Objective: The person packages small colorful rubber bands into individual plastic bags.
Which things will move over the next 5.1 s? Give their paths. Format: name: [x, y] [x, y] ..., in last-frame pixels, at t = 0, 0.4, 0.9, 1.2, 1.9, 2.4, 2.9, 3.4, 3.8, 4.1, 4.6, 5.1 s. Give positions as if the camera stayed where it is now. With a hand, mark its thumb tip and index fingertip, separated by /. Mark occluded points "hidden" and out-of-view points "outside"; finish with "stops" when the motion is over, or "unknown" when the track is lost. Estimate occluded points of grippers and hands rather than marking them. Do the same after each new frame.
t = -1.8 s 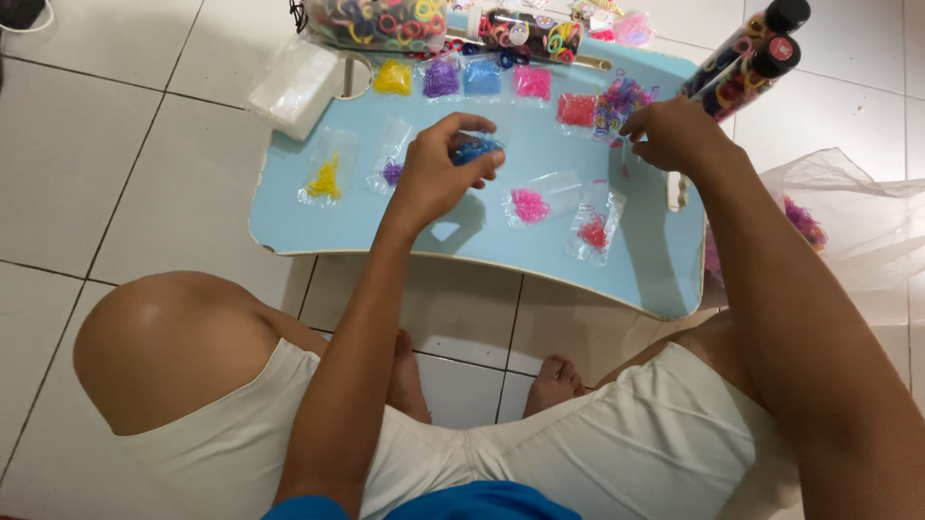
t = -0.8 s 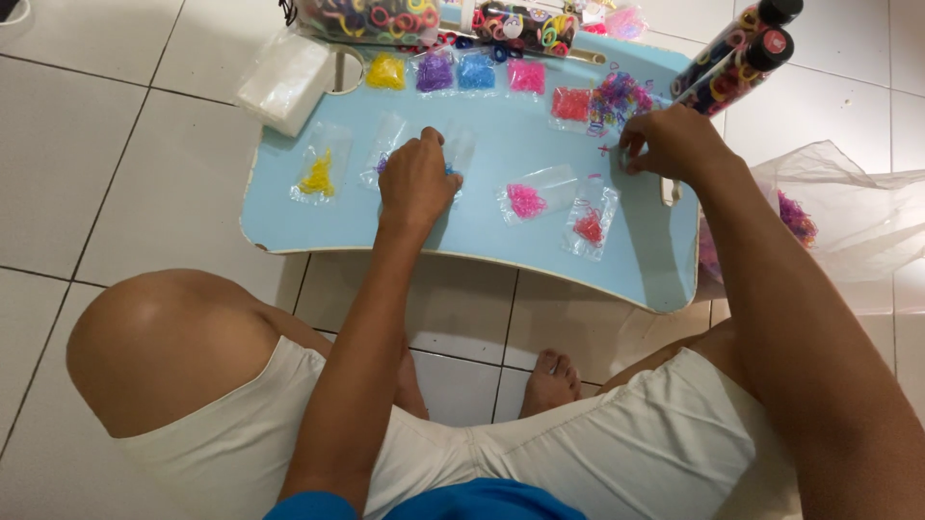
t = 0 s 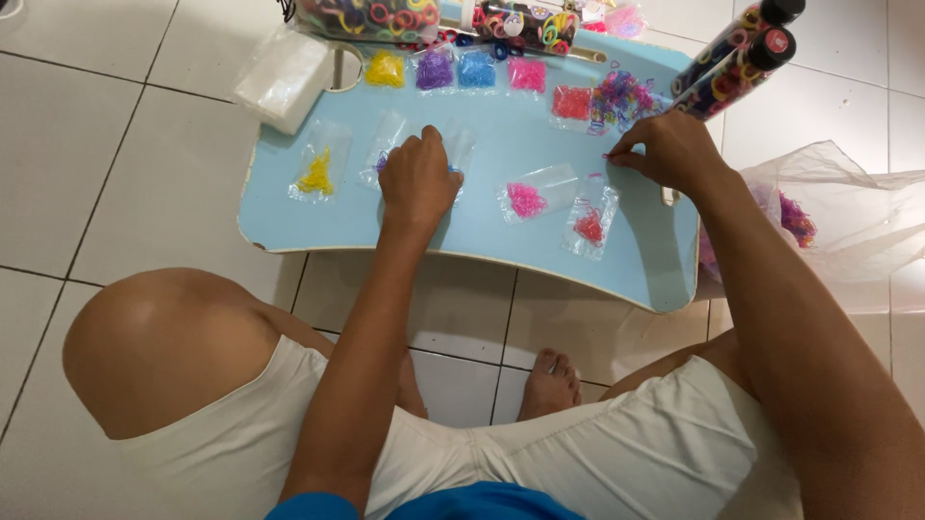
left hand: [451, 177]/[434, 150] [448, 175]/[427, 137] [449, 174]/[423, 125] [449, 175]/[423, 126] [484, 164]/[477, 123] [594, 247]/[569, 211] [589, 241]/[570, 207] [590, 240]/[572, 205] [588, 249]/[569, 218] [589, 255]/[572, 229] [583, 246]/[568, 218] [585, 244]/[571, 211]
right hand: [616, 161]/[616, 156] [619, 170]/[617, 163] [613, 175]/[615, 159] [624, 170]/[623, 163] [611, 174]/[615, 165] [618, 174]/[617, 170] [625, 184]/[625, 181] [623, 186]/[614, 192] [592, 182]/[596, 175] [586, 195]/[589, 196] [629, 183]/[630, 184] [614, 175]/[607, 177]

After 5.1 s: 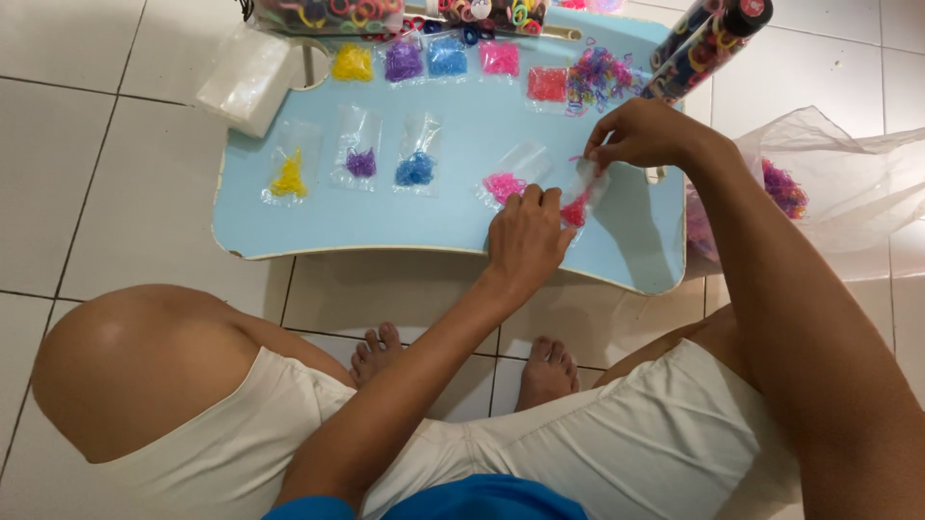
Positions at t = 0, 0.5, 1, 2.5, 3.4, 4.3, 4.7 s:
small clear bag of blue rubber bands: [416, 160] [416, 160] [416, 160] [416, 160] [416, 160] [429, 149] [433, 150]
left hand: [569, 231]/[553, 198] [533, 193]/[514, 152] [526, 197]/[502, 161] [523, 189]/[480, 141] [414, 150]/[381, 145] [432, 159]/[410, 149] [436, 160]/[408, 150]
right hand: [595, 158]/[589, 160] [579, 163]/[586, 158] [555, 150]/[559, 145] [619, 125]/[611, 95] [605, 135]/[595, 121] [603, 125]/[601, 128] [589, 135]/[590, 126]

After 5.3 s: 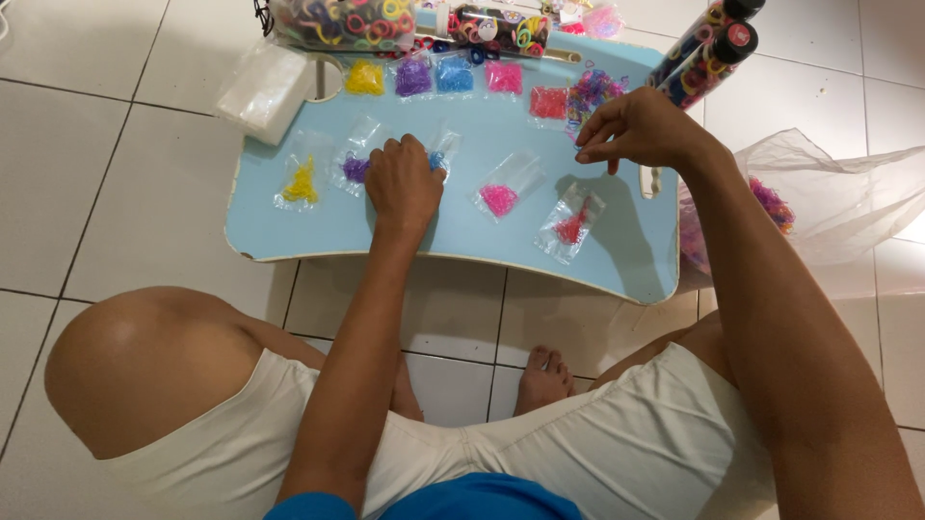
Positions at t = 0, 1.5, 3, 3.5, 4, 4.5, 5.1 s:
small clear bag of blue rubber bands: [438, 157] [516, 165] [503, 160] [487, 147] stops
left hand: [439, 171]/[415, 164] [522, 180]/[516, 147] [519, 171]/[511, 138] [502, 150]/[495, 124] [496, 150]/[489, 120] [499, 153]/[495, 122] [500, 156]/[495, 124]
right hand: [581, 161]/[583, 152] [550, 145]/[552, 148] [566, 102]/[550, 110] [579, 145]/[600, 144] [585, 143]/[591, 148] [572, 145]/[582, 146] [573, 155]/[583, 151]

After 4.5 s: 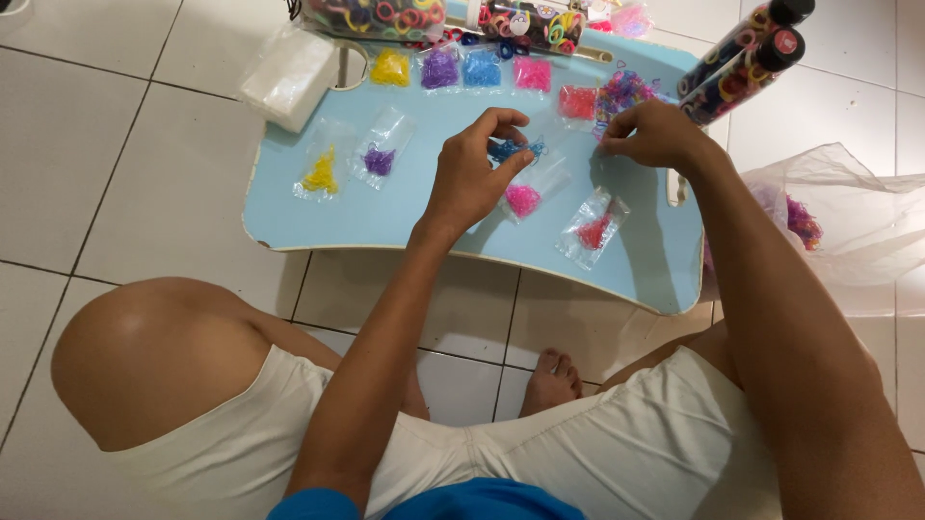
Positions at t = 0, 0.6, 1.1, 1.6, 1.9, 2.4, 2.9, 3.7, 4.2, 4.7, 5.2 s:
small clear bag of blue rubber bands: [513, 149] [513, 149] [513, 148] [515, 151] [514, 152] [513, 152] [450, 148] [437, 157] stops
left hand: [527, 153]/[525, 121] [528, 156]/[526, 122] [527, 156]/[526, 121] [528, 158]/[527, 124] [527, 159]/[526, 124] [527, 162]/[526, 125] [438, 160]/[427, 128] [586, 256]/[572, 224] [586, 253]/[571, 221] [585, 254]/[573, 220] [576, 179]/[563, 123]
right hand: [598, 147]/[607, 148] [597, 157]/[608, 153] [602, 154]/[611, 162] [610, 155]/[612, 153] [621, 179]/[621, 167] [615, 172]/[621, 166] [607, 168]/[605, 155] [623, 200]/[613, 193] [616, 199]/[609, 190] [597, 182]/[599, 174] [578, 156]/[582, 154]

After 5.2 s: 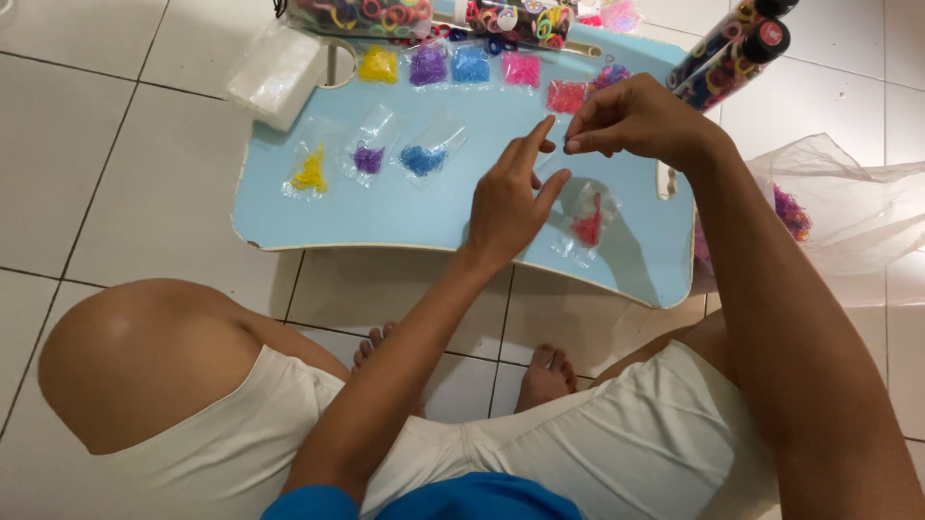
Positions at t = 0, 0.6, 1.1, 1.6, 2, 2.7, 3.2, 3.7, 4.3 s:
left hand: [565, 174]/[552, 119] [569, 160]/[563, 151] [559, 157]/[558, 154] [561, 156]/[561, 159] [548, 150]/[555, 155] [561, 182]/[559, 179] [550, 189]/[550, 185] stops
right hand: [567, 151]/[571, 149] [568, 160]/[569, 157] [568, 156]/[569, 153] [571, 148]/[571, 149] [576, 149]/[574, 149] [592, 153]/[596, 155] [585, 157]/[589, 160] [584, 168]/[587, 171] [571, 182]/[570, 183]

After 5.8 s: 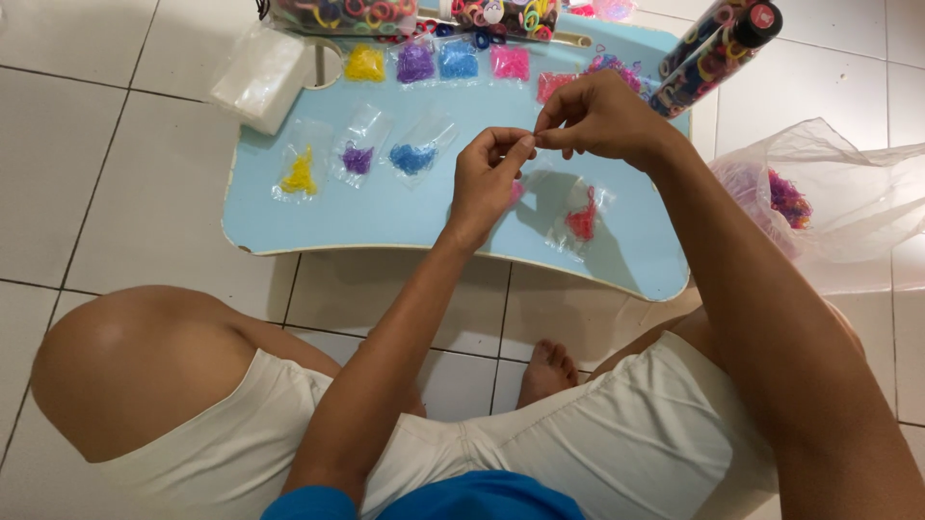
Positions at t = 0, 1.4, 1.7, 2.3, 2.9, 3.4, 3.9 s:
small clear bag of blue rubber bands: [416, 155] [461, 152] [458, 152] [453, 146] [450, 167] [442, 166] [442, 166]
left hand: [531, 140]/[534, 140] [471, 158]/[459, 125] [468, 157]/[460, 125] [476, 148]/[474, 122] [443, 144]/[422, 101] [324, 144]/[294, 124] [427, 169]/[399, 166]
right hand: [535, 143]/[538, 143] [514, 129]/[502, 126] [508, 129]/[494, 129] [503, 119]/[467, 124] [593, 124]/[586, 125] [576, 117]/[573, 123] [576, 117]/[576, 115]

